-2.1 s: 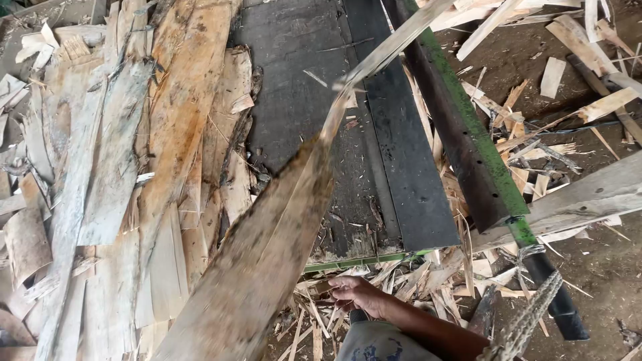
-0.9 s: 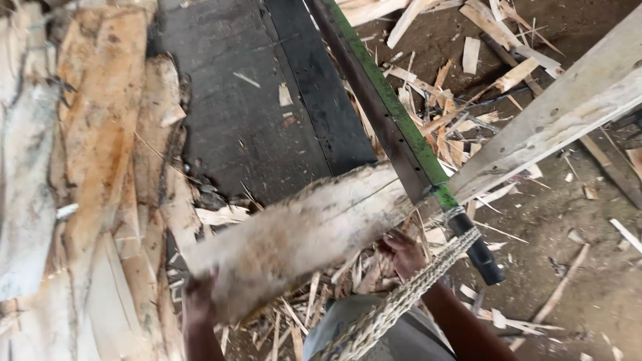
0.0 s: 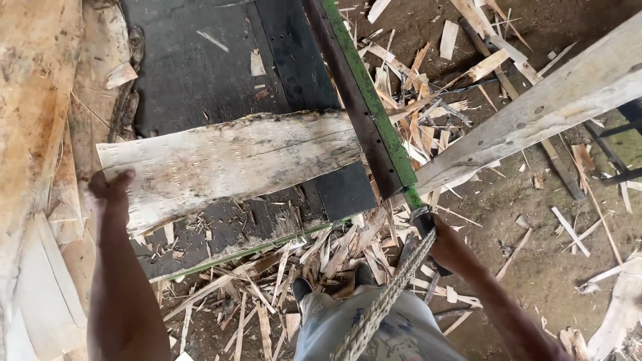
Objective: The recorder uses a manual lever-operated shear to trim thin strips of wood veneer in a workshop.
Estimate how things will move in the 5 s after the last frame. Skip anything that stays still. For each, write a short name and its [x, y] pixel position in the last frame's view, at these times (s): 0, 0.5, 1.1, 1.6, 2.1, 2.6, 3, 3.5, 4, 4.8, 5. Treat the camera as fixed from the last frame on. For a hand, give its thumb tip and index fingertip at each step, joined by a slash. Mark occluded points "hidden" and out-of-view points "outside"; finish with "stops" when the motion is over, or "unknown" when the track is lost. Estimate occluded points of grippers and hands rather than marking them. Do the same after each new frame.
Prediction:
wide pale veneer sheet with brown speckles: [236, 165] [239, 161] [289, 168] [370, 152] [355, 133] [347, 111] [347, 106] [333, 127] [333, 123] [349, 115] [341, 109]
green shear lever blade with black handle: [366, 105] [363, 104] [401, 94] [409, 95] [401, 91] [412, 94] [383, 107] [392, 101] [399, 103] [399, 96] [386, 92]
left hand: [133, 172]/[124, 171] [145, 169]/[135, 171] [252, 241]/[253, 242] [363, 246]/[350, 239] [352, 208]/[353, 211] [343, 186]/[346, 183] [346, 187]/[346, 184] [345, 200]/[317, 190] [357, 183]/[353, 182] [345, 176]/[324, 160] [342, 170]/[322, 154]
right hand: [419, 236]/[420, 221] [412, 228]/[412, 218] [465, 253]/[464, 225] [460, 248]/[459, 234] [462, 243]/[462, 218] [476, 228]/[475, 200] [431, 237]/[435, 220] [452, 241]/[456, 222] [456, 244]/[460, 226] [463, 241]/[470, 208] [453, 240]/[460, 205]

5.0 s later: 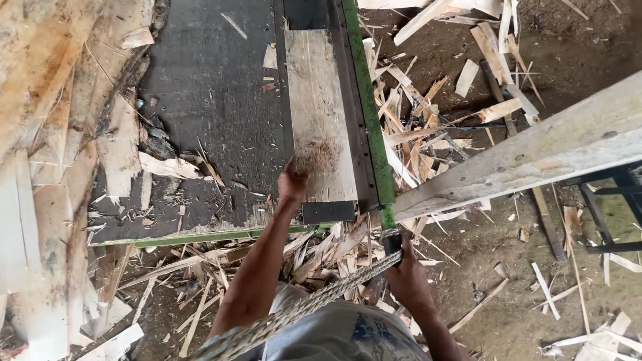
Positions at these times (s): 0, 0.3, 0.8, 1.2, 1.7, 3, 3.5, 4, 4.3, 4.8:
wide pale veneer sheet with brown speckles: [319, 116] [324, 114] [325, 119] [295, 120] [289, 167] outside outside stops
green shear lever blade with black handle: [363, 110] [367, 115] [362, 129] [373, 130] [383, 143] hidden hidden outside stops
left hand: [308, 175]/[293, 155] [309, 170]/[294, 152] [309, 171]/[298, 153] [298, 186]/[284, 169] [291, 245]/[290, 231] outside outside [101, 336]/[116, 316] [167, 334]/[180, 316] [85, 310]/[104, 293]
right hand: [390, 264]/[405, 231] [394, 258]/[404, 219] [378, 259]/[388, 237] [390, 262]/[397, 243] [393, 285]/[399, 267] [8, 342]/[19, 311] outside outside/[136, 356] [222, 360]/[235, 345] [219, 340]/[226, 326]

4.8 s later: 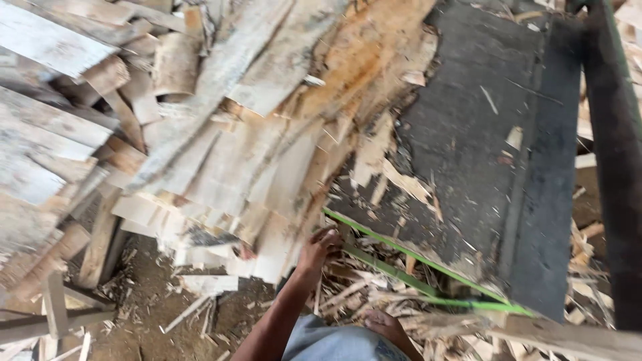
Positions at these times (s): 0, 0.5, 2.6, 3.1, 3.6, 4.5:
grey-stained veneer sheet: [289, 55] [289, 55] [354, 172] [355, 173] [425, 169] [409, 194]
narrow reddish-brown veneer strip: hidden hidden [310, 3] [312, 15] [324, 88] [333, 89]
left hand: [333, 233]/[336, 228] [233, 113]/[242, 118] [334, 148]/[349, 148] [334, 150]/[338, 150] [312, 147]/[311, 148] [350, 206]/[354, 214]
right hand: [366, 319]/[365, 311] [298, 262]/[299, 257] unknown

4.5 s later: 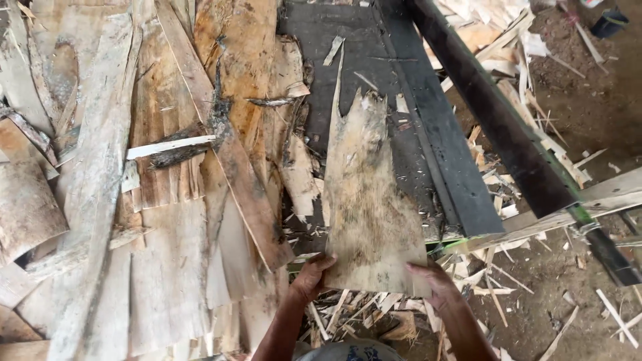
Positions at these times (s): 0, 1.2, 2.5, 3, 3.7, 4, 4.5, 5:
green shear lever blade with black handle: [497, 120] [497, 120] [506, 117] [508, 112] [499, 119] [518, 116] [484, 130] [497, 126]
grey-stained veneer sheet: [369, 201] [479, 173] [463, 137] [471, 141] [455, 126] [459, 123] [458, 124] [442, 166]
left hand: [333, 250]/[339, 251] [491, 256]/[464, 239] [475, 207]/[451, 197] [484, 211]/[466, 201] [468, 188]/[460, 191] [469, 182]/[460, 186] [467, 184]/[463, 185] [439, 248]/[430, 234]
right hand: [405, 264]/[404, 260] [541, 253]/[533, 243] [603, 246]/[594, 225] [602, 231]/[600, 203] [592, 231]/[593, 202] [630, 218]/[617, 190] [564, 243]/[565, 219] [595, 235]/[591, 212]

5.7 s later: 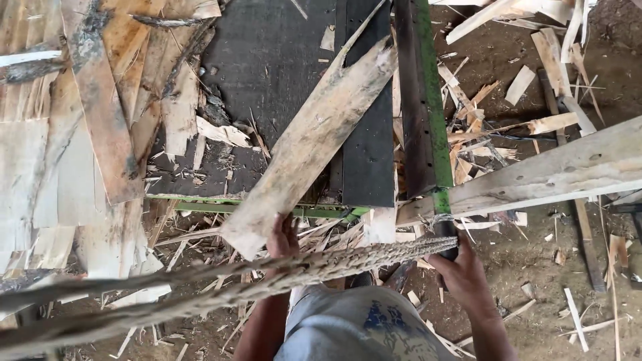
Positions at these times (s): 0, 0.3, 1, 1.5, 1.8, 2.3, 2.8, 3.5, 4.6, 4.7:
green shear lever blade with black handle: [421, 105] [414, 101] [405, 101] [420, 96] [402, 107] [404, 94] [407, 91] [409, 93] [400, 106] [406, 109]
grey-stained veneer sheet: [311, 145] [224, 164] [264, 137] [255, 133] [253, 132] [234, 118] [336, 133] [361, 118] [358, 104] [360, 104]
left hand: [275, 215]/[284, 211] [174, 222]/[181, 208] [243, 153]/[231, 153] [259, 150]/[249, 149] [260, 149]/[251, 151] [238, 133]/[226, 132] [311, 197]/[292, 183] [347, 184]/[336, 155] [346, 173]/[337, 149] [343, 172]/[335, 147]
right hand: [429, 257]/[443, 230] [431, 254]/[435, 226] [420, 242]/[435, 218] [461, 236]/[458, 214] [421, 244]/[431, 228] [424, 242]/[430, 224] [425, 230]/[435, 210] [423, 238]/[433, 208] [412, 240]/[424, 219] [421, 239]/[432, 216]

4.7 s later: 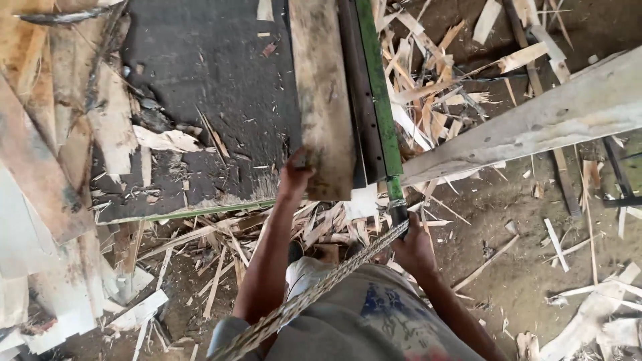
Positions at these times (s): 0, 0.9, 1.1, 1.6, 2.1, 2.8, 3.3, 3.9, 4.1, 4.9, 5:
green shear lever blade with black handle: [373, 100] [372, 102] [376, 102] [368, 110] [394, 113] stops
grey-stained veneer sheet: [323, 98] [305, 138] [300, 135] [284, 136] [277, 174] [241, 246] [178, 297] [13, 353] outside hidden hidden
narrow reddish-brown veneer strip: [30, 150] [30, 150] [30, 150] [30, 150] [30, 150] [30, 150] [30, 150] [30, 150] [30, 150] [30, 150] outside
left hand: [312, 173]/[301, 146] [287, 215]/[282, 207] [277, 202]/[279, 193] [269, 212]/[273, 198] [265, 199]/[271, 194] [241, 263]/[242, 253] [185, 336]/[186, 324] outside outside [80, 320]/[80, 307] [58, 287]/[55, 278]
right hand: [398, 237]/[407, 212] [396, 249]/[411, 228] [403, 248]/[416, 227] [398, 260]/[386, 255] [335, 285]/[329, 281] [364, 296]/[365, 282] [335, 286]/[333, 268] [225, 304]/[235, 285] [52, 359]/[67, 320] [217, 324]/[221, 308] [231, 328]/[231, 315]

